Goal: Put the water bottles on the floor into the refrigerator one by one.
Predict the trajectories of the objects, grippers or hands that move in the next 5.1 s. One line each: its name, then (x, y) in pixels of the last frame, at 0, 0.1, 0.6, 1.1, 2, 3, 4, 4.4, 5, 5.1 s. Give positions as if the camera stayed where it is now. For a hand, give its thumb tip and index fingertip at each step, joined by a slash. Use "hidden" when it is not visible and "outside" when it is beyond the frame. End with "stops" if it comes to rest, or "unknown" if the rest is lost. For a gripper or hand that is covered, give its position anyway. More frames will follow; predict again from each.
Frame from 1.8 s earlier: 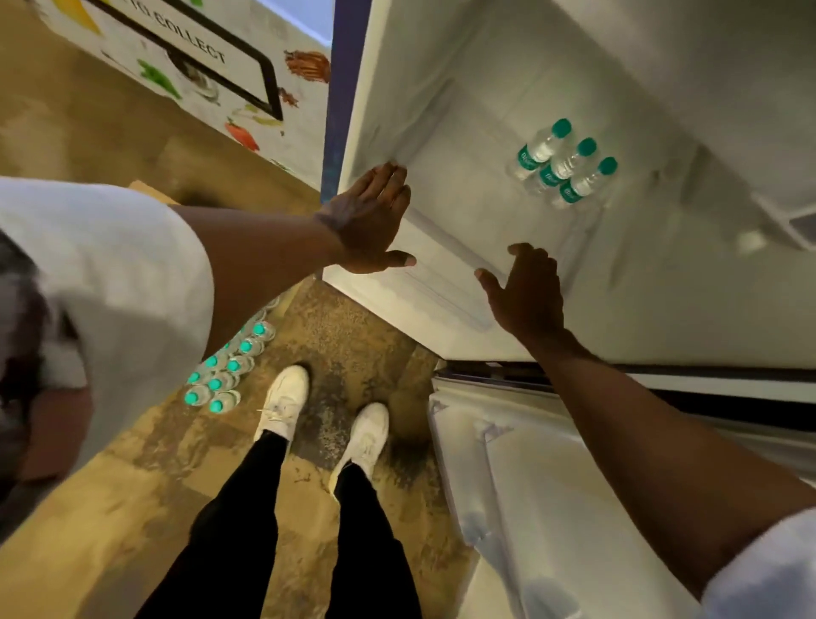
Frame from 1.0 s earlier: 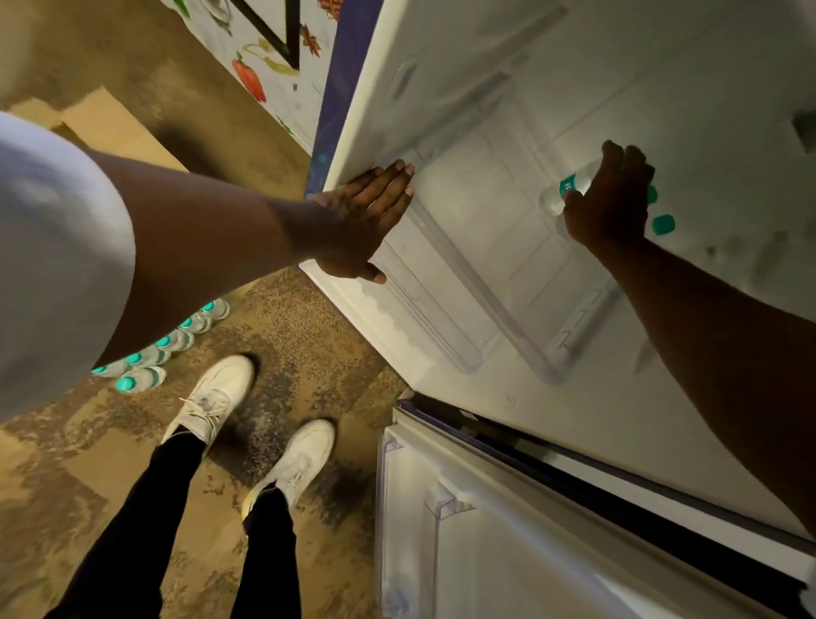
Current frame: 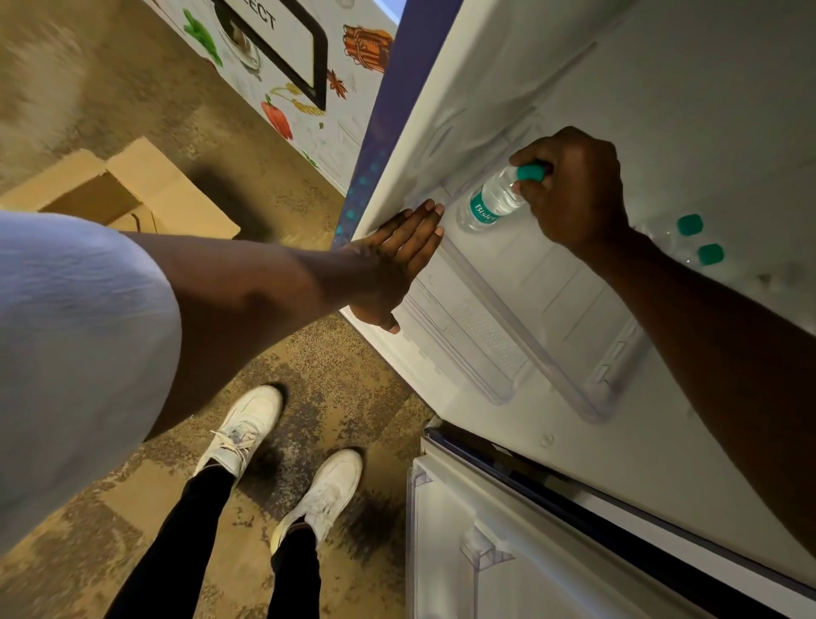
small water bottle with teal cap: (495, 199) (486, 197) (474, 204) stops
small water bottle with teal cap: (666, 232) (666, 232) (666, 232) (641, 233) (602, 234) (503, 239) stops
small water bottle with teal cap: (692, 259) (692, 259) (692, 259) (692, 259) (692, 259) (692, 259) (550, 265) (524, 272) stops
left hand: (403, 322)/(436, 221) (407, 323)/(435, 223) (406, 323)/(433, 219) (405, 319)/(432, 219) (401, 324)/(437, 224) (402, 313)/(435, 221) (404, 316)/(437, 224) (401, 312)/(435, 220) (398, 305)/(434, 221) (402, 303)/(434, 220)
right hand: (520, 183)/(529, 152) (505, 182)/(518, 152) (482, 188)/(503, 164) (570, 177)/(595, 158) (617, 227)/(646, 209) (667, 222)/(703, 203) (580, 258)/(598, 238) (542, 264)/(564, 250) (526, 270)/(561, 239) (521, 275)/(568, 237)

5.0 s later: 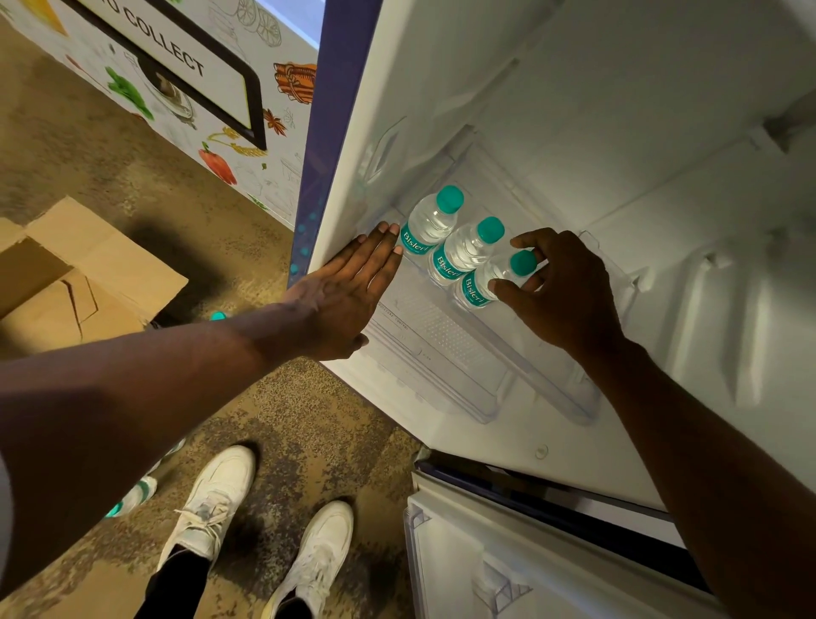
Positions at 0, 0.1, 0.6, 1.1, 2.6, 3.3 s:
small water bottle with teal cap: hidden hidden hidden hidden (192, 402) (232, 438)
left hand: (367, 333)/(392, 240) (371, 331)/(392, 240) (361, 349)/(371, 261) (203, 455)/(195, 390) (169, 419)/(163, 416) (198, 443)/(173, 421)
right hand: (492, 277)/(522, 242) (488, 282)/(528, 239) (493, 310)/(561, 272) (346, 417)/(374, 386) (197, 397)/(193, 387) (236, 446)/(253, 419)

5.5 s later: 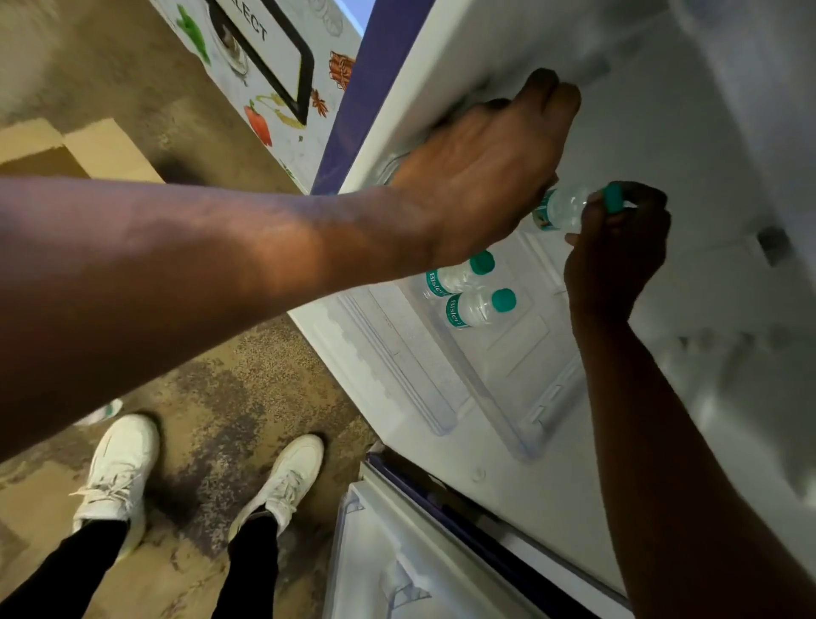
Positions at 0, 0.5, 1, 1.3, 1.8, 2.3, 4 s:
small water bottle with teal cap: (571, 208) (532, 218) (526, 188) (529, 180) (534, 171) stops
left hand: (545, 148)/(554, 91) (538, 157)/(542, 96) (532, 155)/(543, 87) (532, 153)/(543, 89) (536, 152)/(546, 92) (528, 146)/(552, 91) (355, 349)/(386, 256)
right hand: (609, 197)/(631, 191) (545, 215)/(560, 197) (541, 188)/(549, 161) (526, 188)/(546, 155) (529, 188)/(580, 135) (480, 219)/(527, 174) (511, 220)/(540, 207)

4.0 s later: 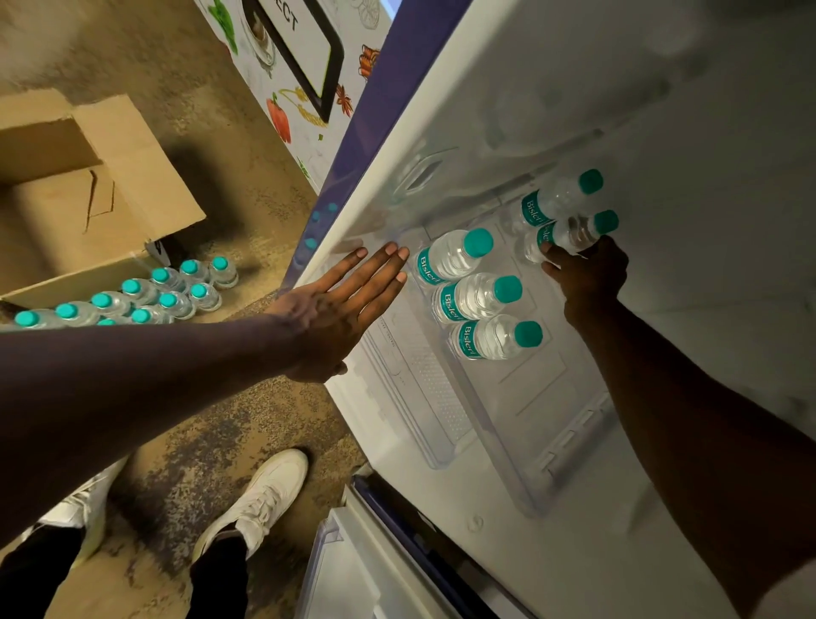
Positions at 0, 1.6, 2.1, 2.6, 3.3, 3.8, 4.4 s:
small water bottle with teal cap: hidden (106, 360) (106, 360) (97, 364) (153, 363) (246, 340) (553, 329)
small water bottle with teal cap: hidden (48, 400) (48, 400) (42, 397) (58, 413) (169, 370) (336, 381)
left hand: (352, 368)/(399, 269) (133, 390)/(130, 383) outside (28, 413)/(22, 408) (59, 420)/(31, 385) (177, 386)/(149, 353) (352, 402)/(329, 363)
right hand: (540, 243)/(572, 233) (338, 244)/(357, 242) (74, 366)/(79, 358) (91, 383)/(92, 348) (153, 372)/(163, 351) (257, 357)/(282, 339) (662, 369)/(668, 355)

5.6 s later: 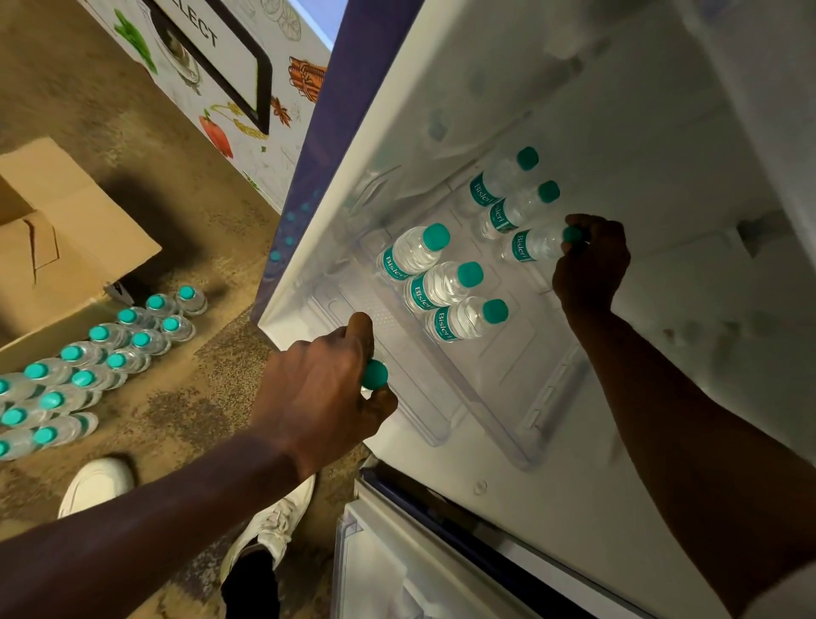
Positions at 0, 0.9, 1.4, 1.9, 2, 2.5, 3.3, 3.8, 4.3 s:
small water bottle with teal cap: (371, 374) (373, 341) (394, 309) (550, 300) (598, 283) (601, 264) (554, 271) stops
left hand: (393, 379)/(368, 346) (400, 344)/(369, 315) (421, 318)/(387, 285) (419, 308)/(384, 271) (403, 328)/(373, 254) (354, 365)/(372, 260) (344, 373)/(366, 261) stops
right hand: (570, 242)/(573, 224) (576, 259)/(605, 248) (374, 358)/(429, 310) (509, 303)/(577, 286) (561, 274)/(639, 270) (583, 252)/(629, 259) (572, 247)/(598, 261) (567, 267)/(583, 254) (563, 254)/(585, 255)

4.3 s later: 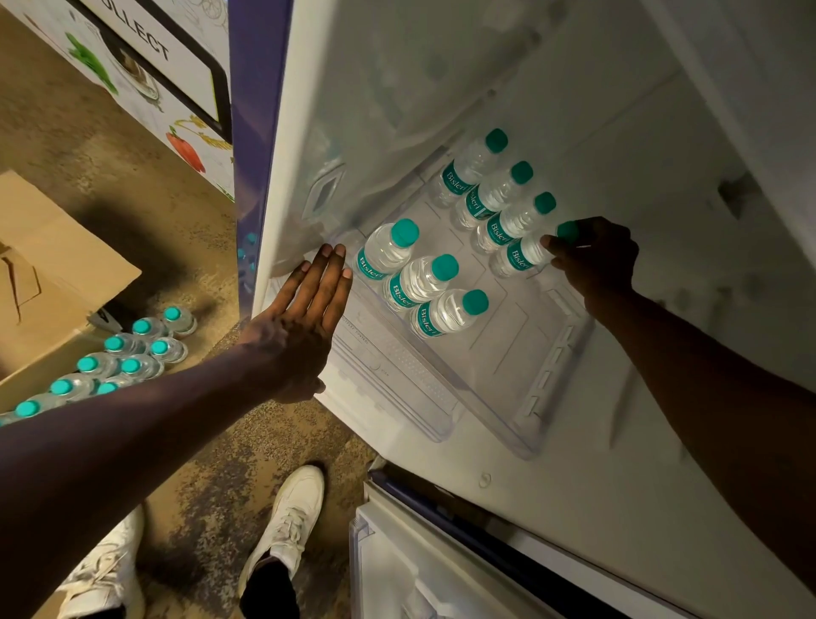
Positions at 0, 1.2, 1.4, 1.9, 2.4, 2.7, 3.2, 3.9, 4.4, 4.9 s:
small water bottle with teal cap: (65, 462) (65, 462) (65, 462) (65, 462) (65, 462) (65, 462) (65, 462) (77, 466) (151, 431) (319, 370)
small water bottle with teal cap: (12, 484) (12, 484) (12, 484) (12, 484) (12, 484) (12, 484) (12, 484) (28, 481) (81, 478) (226, 389)
left hand: (331, 386)/(339, 263) (329, 377)/(343, 266) (329, 371)/(342, 265) (334, 379)/(341, 267) (217, 433)/(224, 399) (29, 501)/(32, 494) outside (2, 501)/outside (78, 483)/(48, 471) (240, 400)/(213, 372)
right hand: (542, 236)/(566, 235) (495, 171)/(533, 166) (495, 174)/(530, 165) (504, 171)/(539, 134) (307, 277)/(309, 263) (89, 421)/(67, 418) (41, 487)/(33, 455) (65, 478)/(56, 454) (144, 439)/(147, 424) (355, 388)/(364, 371)

